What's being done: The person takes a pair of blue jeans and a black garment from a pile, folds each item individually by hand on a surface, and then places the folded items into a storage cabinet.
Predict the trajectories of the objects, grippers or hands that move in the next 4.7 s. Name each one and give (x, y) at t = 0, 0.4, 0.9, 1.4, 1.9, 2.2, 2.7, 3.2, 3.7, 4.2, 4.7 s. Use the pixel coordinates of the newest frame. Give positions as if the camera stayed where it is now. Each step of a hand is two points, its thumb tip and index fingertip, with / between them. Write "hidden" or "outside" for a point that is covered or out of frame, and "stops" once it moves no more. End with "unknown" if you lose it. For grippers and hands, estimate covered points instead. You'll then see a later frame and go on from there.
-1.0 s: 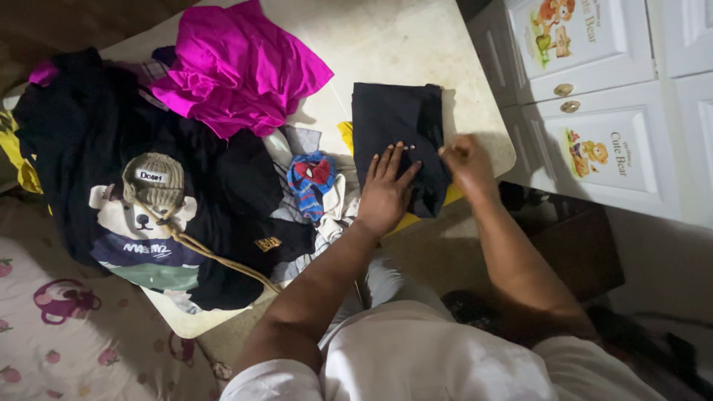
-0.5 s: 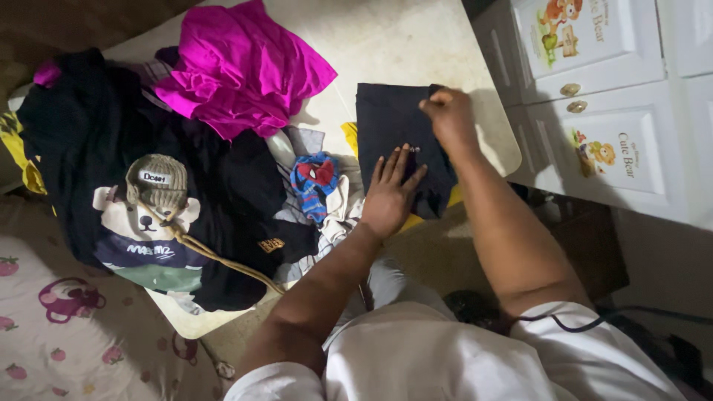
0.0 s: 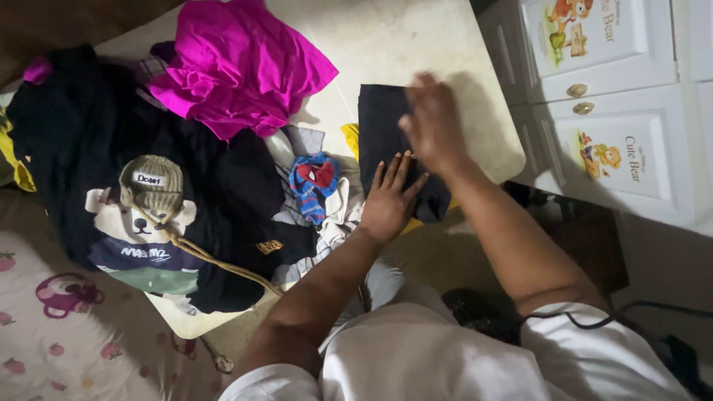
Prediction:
folded black garment with silver buttons: (399, 145) (399, 145) (399, 145) (399, 145) (402, 143) (396, 148) (425, 172) (413, 164) (431, 198) (467, 210) (644, 277)
left hand: (412, 199)/(427, 174) (410, 205)/(426, 180) (417, 217)/(426, 177) (417, 213)/(427, 181) (407, 214)/(421, 183) (402, 220)/(415, 191) (350, 168)/(346, 146) (373, 174)/(381, 162) (335, 173)/(406, 177) (419, 216)/(462, 210) (588, 294)/(665, 285)
right hand: (408, 113)/(418, 84) (400, 118)/(408, 77) (466, 149)/(466, 138) (467, 165)/(461, 156) (446, 144)/(431, 152) (417, 163)/(419, 148) (452, 189)/(450, 162) (443, 190)/(443, 171) (484, 248)/(477, 210) (515, 344)/(664, 326) outside

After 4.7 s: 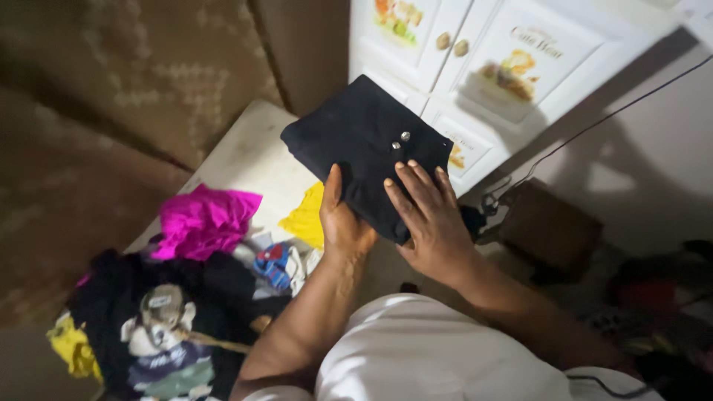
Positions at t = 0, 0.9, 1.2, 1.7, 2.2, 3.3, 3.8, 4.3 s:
folded black garment with silver buttons: (370, 154) (490, 15) outside outside outside outside outside outside
left hand: (335, 166)/(365, 148) (438, 56)/(467, 31) (407, 15)/outside outside outside outside outside outside
right hand: (398, 237)/(387, 180) (487, 146)/(511, 55) (464, 88)/outside outside outside outside outside unknown

